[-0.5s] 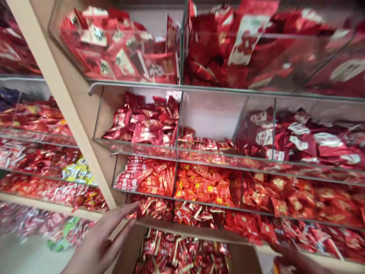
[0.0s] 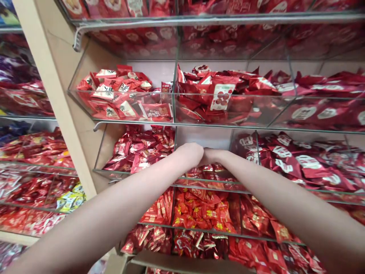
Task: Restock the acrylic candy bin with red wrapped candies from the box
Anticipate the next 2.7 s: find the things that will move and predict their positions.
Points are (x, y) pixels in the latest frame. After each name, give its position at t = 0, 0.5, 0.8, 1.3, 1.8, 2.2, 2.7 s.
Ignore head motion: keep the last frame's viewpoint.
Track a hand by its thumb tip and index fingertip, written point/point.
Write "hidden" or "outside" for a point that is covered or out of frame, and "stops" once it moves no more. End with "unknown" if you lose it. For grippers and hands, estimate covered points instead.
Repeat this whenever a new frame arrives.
left hand: (196, 162)/(198, 159) (192, 164)/(195, 161) (198, 154)/(200, 153) (209, 170)/(198, 179) (215, 177)/(197, 182) (215, 176)/(197, 182) (214, 179)/(201, 183)
right hand: (198, 167)/(195, 163) (202, 156)/(201, 156) (211, 153)/(211, 154) (189, 158)/(195, 161) (180, 161)/(181, 161) (191, 145)/(193, 147) (200, 162)/(200, 158)

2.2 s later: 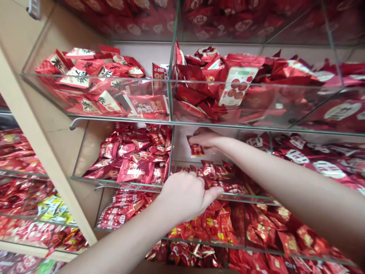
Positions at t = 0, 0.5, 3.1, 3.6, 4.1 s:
right hand: (191, 146)/(193, 149) (201, 167)/(200, 161) (191, 159)/(189, 161) (188, 178)/(176, 171) (189, 160)/(187, 159)

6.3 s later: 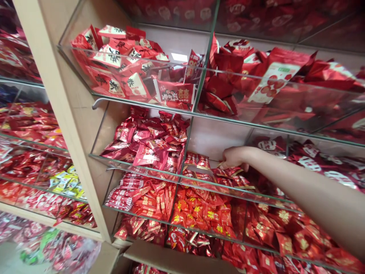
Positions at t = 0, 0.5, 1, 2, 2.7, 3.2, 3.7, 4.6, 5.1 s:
red candy packet with gold ends: hidden hidden (167, 262) outside outside outside outside hidden hidden
red candy packet with gold ends: hidden (228, 166) (212, 166) (224, 250) (226, 255) (218, 250) (210, 259) hidden hidden
right hand: (222, 168)/(227, 165) (225, 166)/(221, 160) (209, 166)/(209, 140) (233, 245)/(236, 262) (240, 269)/(240, 268) (233, 264)/(236, 272) (227, 273)/(224, 260) (222, 163)/(221, 160) (211, 159)/(211, 152)

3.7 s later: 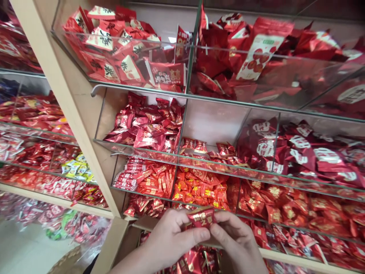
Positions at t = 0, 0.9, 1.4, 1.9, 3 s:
red candy packet with gold ends: (193, 259) hidden hidden hidden (195, 273)
red candy packet with gold ends: hidden hidden hidden (236, 143) (212, 225)
right hand: (214, 227)/(213, 219) (217, 147)/(217, 144) (206, 143)/(207, 137) (229, 139)/(229, 135) (228, 225)/(219, 227)

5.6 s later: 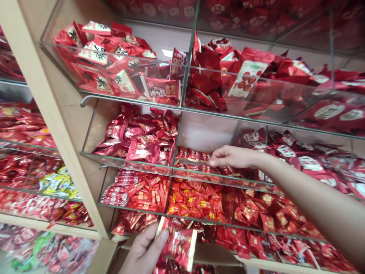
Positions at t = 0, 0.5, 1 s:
red candy packet with gold ends: (181, 250) (186, 265) (185, 269)
red candy packet with gold ends: (164, 232) (193, 219) (210, 195)
left hand: (170, 232)/(171, 240) (185, 219)/(182, 237) (193, 231)/(192, 224)
right hand: (211, 166)/(215, 170) (194, 236)/(191, 237) (218, 203)/(209, 202)

